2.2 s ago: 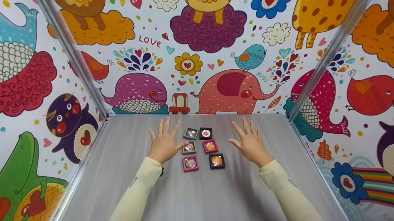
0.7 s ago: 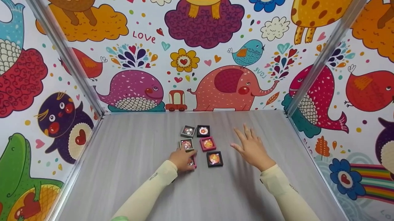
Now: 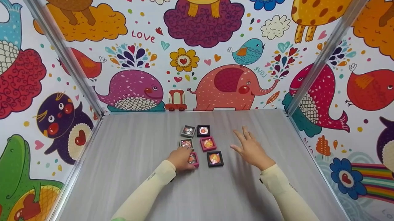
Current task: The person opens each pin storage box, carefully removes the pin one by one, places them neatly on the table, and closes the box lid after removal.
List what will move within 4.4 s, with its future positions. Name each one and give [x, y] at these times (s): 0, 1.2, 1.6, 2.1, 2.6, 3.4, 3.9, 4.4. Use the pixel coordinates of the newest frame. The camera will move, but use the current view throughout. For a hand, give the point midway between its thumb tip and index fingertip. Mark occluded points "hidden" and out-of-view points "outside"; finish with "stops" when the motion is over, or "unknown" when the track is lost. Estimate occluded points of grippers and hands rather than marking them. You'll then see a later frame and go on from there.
pink pin display box: [192, 160] [196, 137] [203, 137] [203, 140] [206, 144] [209, 147] [206, 146] [204, 146]
round dark floral pin: [191, 159] [196, 137] [203, 137] [203, 140] [206, 144] [209, 147] [206, 146] [204, 146]
left hand: [194, 162] [201, 140] [207, 139] [209, 142] [212, 147] [215, 150] [212, 150] [211, 149]
right hand: [232, 141] [224, 140] [212, 141] [211, 141] [213, 144] [212, 146] stops

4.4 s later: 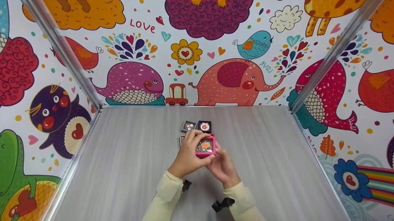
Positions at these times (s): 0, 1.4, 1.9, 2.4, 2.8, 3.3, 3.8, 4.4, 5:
left hand: [212, 149] [214, 143] [209, 141] [205, 140] [203, 141] [202, 142] [199, 140] stops
right hand: [212, 144] [212, 146] [213, 145] [215, 144] [216, 145] [215, 145] [217, 142] [205, 148] [204, 149]

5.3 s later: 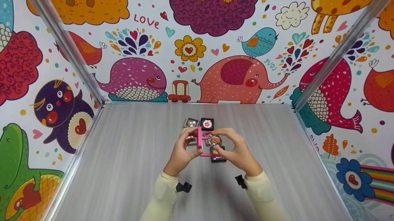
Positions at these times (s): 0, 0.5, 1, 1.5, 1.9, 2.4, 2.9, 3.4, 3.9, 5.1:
pink pin display box: [206, 144] [200, 145] [193, 142] [180, 143] [172, 141] stops
round dark floral pin: [215, 141] [237, 141] [243, 139] [240, 138] [239, 137] [238, 136] [236, 135] [235, 137] [235, 138] [236, 141]
left hand: [202, 141] [194, 141] [186, 141] [171, 143] [164, 141] [161, 141] [161, 141] [161, 141] [160, 141] [152, 138]
right hand: [212, 143] [234, 145] [239, 143] [236, 142] [235, 142] [234, 140] [233, 140] [232, 141] [233, 142] [220, 160]

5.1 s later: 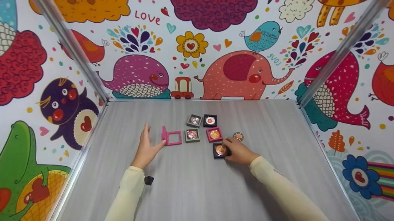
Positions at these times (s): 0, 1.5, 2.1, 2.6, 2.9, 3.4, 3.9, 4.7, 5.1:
black pin display box: [221, 150] [212, 140] [211, 144] [212, 144] [211, 144] [211, 144] [210, 144] [213, 143] [213, 143]
round orange pin: [221, 150] [212, 140] [211, 144] [212, 144] [211, 143] [211, 144] [211, 144] [215, 144] [215, 143]
left hand: [155, 134] [212, 142] [219, 147] [218, 147] [218, 147] [218, 147] [217, 145] [210, 142] [207, 140]
right hand: [222, 157] [216, 140] [214, 143] [214, 143] [213, 144] [216, 143] [215, 143] [217, 143] [219, 144]

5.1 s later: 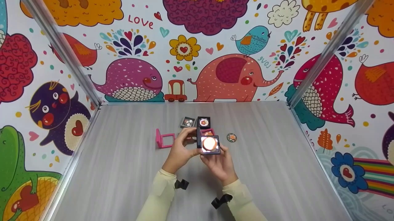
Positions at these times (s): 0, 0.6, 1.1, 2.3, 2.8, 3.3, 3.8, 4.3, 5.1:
black pin display box: [208, 144] [204, 143] [202, 145] [179, 152] [173, 152] [172, 151] stops
round orange pin: [210, 144] [207, 144] [207, 147] [219, 143] [235, 138] [235, 141] [233, 150] [232, 149] hidden
left hand: [202, 141] [199, 142] [199, 143] [170, 157] [165, 159] [163, 160] [163, 161] [161, 163] [160, 165]
right hand: [213, 144] [212, 143] [207, 147] [218, 144] [233, 140] [232, 143] [229, 151] [226, 148] [208, 139]

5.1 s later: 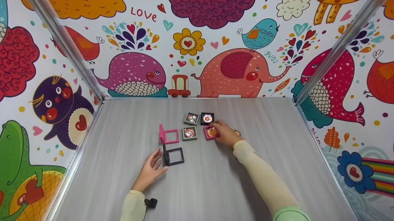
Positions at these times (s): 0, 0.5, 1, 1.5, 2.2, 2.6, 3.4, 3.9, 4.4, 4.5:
pink display box with orange pin: [212, 133] [212, 134] [216, 142] [209, 144] [205, 142] [208, 142] [204, 144] [206, 147] [210, 149] [210, 150]
left hand: [163, 161] [163, 161] [158, 158] [181, 147] [199, 145] [202, 145] [211, 145] [214, 149] [218, 153] [218, 153]
right hand: [212, 135] [212, 137] [216, 145] [209, 148] [211, 140] [214, 136] [210, 141] [210, 143] [213, 147] [214, 148]

